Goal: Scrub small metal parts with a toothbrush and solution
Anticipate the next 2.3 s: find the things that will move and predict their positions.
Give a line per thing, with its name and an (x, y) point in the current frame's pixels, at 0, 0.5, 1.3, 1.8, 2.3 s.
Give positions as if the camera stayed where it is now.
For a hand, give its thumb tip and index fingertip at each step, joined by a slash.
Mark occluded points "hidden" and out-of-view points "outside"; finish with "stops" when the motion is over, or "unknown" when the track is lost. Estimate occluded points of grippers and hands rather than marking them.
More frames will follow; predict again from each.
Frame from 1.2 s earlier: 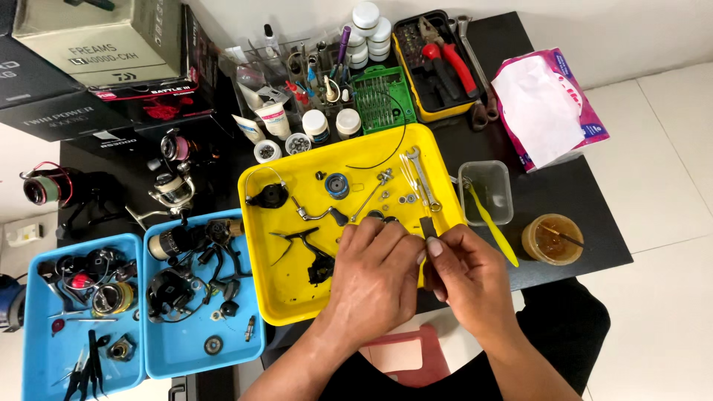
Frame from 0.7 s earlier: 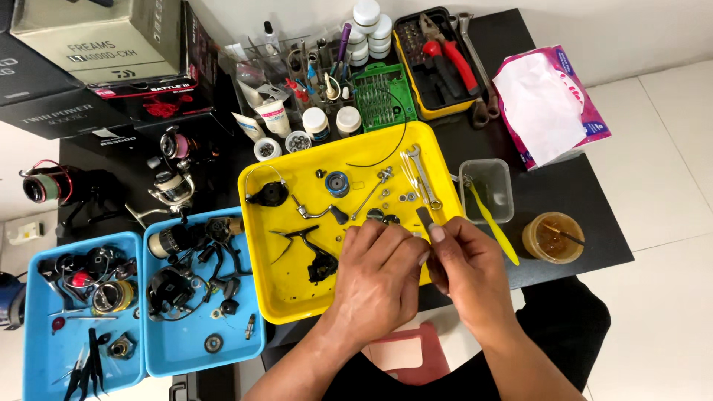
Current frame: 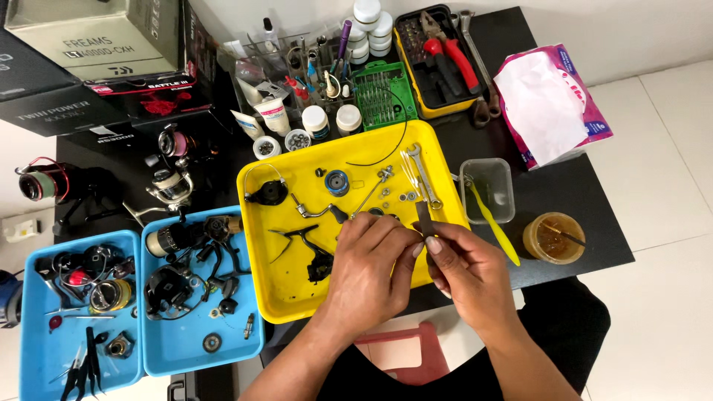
flat metal file: (426, 222) (414, 215) (405, 210) (426, 219) (419, 217)
small metal part: hidden hidden (398, 230) (416, 235) (413, 234)
left hand: (415, 243)/(416, 244) (405, 243)/(407, 246) (397, 236)/(402, 239) (405, 238)/(412, 244) (413, 248)/(417, 249)
right hand: (432, 246)/(422, 236) (418, 237)/(410, 228) (407, 227)/(397, 219) (430, 238)/(420, 226) (424, 238)/(415, 228)

